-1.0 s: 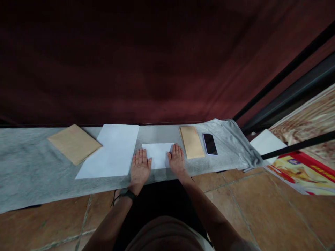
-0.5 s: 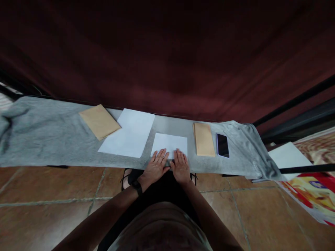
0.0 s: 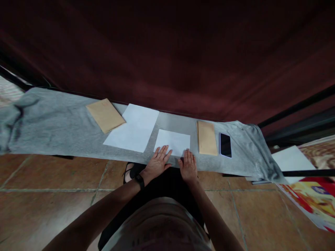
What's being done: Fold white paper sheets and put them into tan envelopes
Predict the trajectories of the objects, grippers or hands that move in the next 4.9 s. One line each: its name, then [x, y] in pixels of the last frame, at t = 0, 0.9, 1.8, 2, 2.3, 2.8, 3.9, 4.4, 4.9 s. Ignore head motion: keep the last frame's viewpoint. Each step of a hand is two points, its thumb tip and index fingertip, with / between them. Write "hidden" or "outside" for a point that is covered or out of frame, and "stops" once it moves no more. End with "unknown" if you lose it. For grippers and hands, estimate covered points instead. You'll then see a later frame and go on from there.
left hand: [170, 165]/[172, 151] [173, 155]/[173, 144] [169, 141]/[168, 132] [169, 141]/[168, 132] [169, 143]/[169, 134] [167, 146]/[167, 138] [163, 153]/[160, 143] [159, 146]/[157, 139] [158, 150]/[156, 141]
right hand: [179, 160]/[185, 151] [175, 161]/[178, 151] [174, 146]/[175, 138] [175, 141]/[179, 134] [181, 142]/[186, 136] [185, 149]/[191, 141] [180, 160]/[186, 151] [181, 160]/[186, 151] [171, 154]/[172, 146]

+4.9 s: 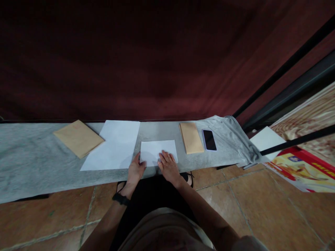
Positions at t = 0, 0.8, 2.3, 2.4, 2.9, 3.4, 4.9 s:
folded white paper sheet: [159, 153] [158, 153] [159, 153] [159, 153] [159, 152] [162, 141] [160, 152]
left hand: [145, 162]/[142, 153] [159, 156]/[155, 147] [150, 168]/[152, 160] [150, 167]/[150, 159] [150, 160]/[147, 153] [152, 157]/[151, 155] [153, 161]/[149, 151]
right hand: [159, 163]/[159, 155] [161, 150]/[161, 142] [159, 168]/[160, 157] [156, 170]/[157, 159] [154, 169]/[156, 157] [174, 145]/[170, 143] [168, 159]/[171, 150]

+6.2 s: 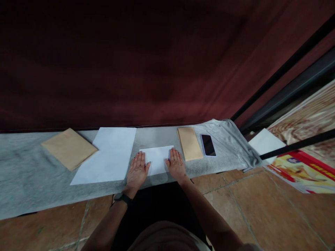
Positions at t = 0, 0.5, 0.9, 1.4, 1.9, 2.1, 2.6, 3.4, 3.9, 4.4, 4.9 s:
folded white paper sheet: [158, 160] [158, 160] [158, 160] [157, 160] [158, 160] [158, 160] [158, 160] [167, 161] [157, 165] [157, 157] [157, 158]
left hand: [149, 164]/[143, 154] [155, 178]/[155, 166] [151, 184]/[144, 171] [164, 171]/[161, 159] [161, 162]/[159, 152] [161, 169]/[162, 159] [157, 177]/[157, 165] [149, 164]/[158, 155] [144, 184]/[157, 173] [141, 176]/[155, 167] [143, 178]/[155, 170]
right hand: [167, 160]/[171, 150] [159, 176]/[161, 164] [169, 179]/[172, 166] [169, 178]/[173, 166] [170, 178]/[172, 166] [168, 172]/[168, 162] [173, 159]/[173, 158] [169, 167]/[168, 164] [159, 180]/[161, 181] [174, 177]/[173, 167] [169, 175]/[163, 167]

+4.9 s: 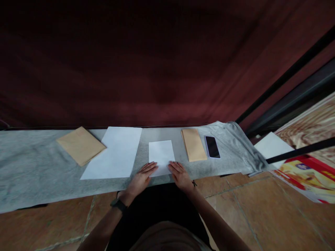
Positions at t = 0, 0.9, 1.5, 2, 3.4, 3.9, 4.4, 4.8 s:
left hand: [148, 176]/[160, 168] [159, 165]/[160, 156] [153, 176]/[159, 171] [152, 177]/[155, 175] [150, 153]/[148, 154] [150, 150]/[149, 151] [151, 150]/[149, 151] [161, 159]/[163, 149]
right hand: [173, 174]/[167, 166] [172, 175]/[167, 168] [172, 175]/[166, 171] [173, 174]/[169, 172] [169, 151]/[172, 152] [170, 148]/[173, 147] [158, 157]/[159, 149] [160, 159]/[159, 149]

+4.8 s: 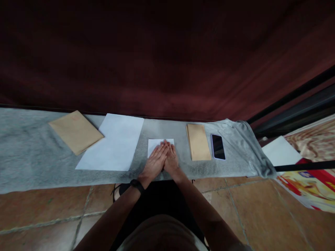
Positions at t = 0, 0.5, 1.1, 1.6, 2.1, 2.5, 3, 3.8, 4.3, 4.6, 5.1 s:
left hand: [163, 156]/[165, 145] [165, 166]/[162, 151] [162, 163]/[162, 150] [158, 153]/[154, 143] [158, 156]/[157, 145] [160, 162]/[158, 149] [157, 163]/[155, 151] [160, 170]/[162, 158] [159, 163]/[159, 152] [159, 151]/[156, 141] [155, 158]/[158, 149]
right hand: [161, 154]/[161, 144] [165, 154]/[165, 144] [163, 155]/[164, 146] [164, 153]/[166, 143] [165, 154]/[166, 145] [164, 159]/[168, 148] [164, 162]/[166, 151] [166, 163]/[167, 153] [161, 155]/[161, 146] [164, 151]/[165, 142] [166, 158]/[168, 147]

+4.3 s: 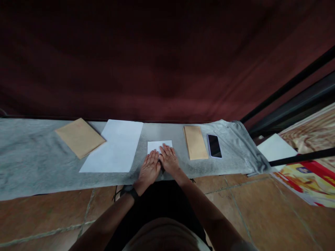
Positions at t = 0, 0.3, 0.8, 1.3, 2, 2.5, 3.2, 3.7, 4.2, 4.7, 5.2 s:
left hand: [158, 163]/[158, 153] [159, 152]/[155, 143] [155, 159]/[158, 151] [153, 158]/[159, 148] [152, 156]/[146, 145] [150, 156]/[151, 146] [162, 164]/[162, 154] [152, 166]/[161, 159] [165, 161]/[163, 151] [164, 161]/[166, 151] [170, 155]/[174, 147]
right hand: [160, 156]/[160, 148] [163, 152]/[164, 143] [165, 158]/[167, 148] [164, 156]/[160, 149] [172, 155]/[172, 155] [173, 158]/[172, 152] [165, 156]/[168, 147] [169, 158]/[171, 149] [165, 161]/[165, 151] [167, 169]/[166, 159] [167, 173]/[167, 163]

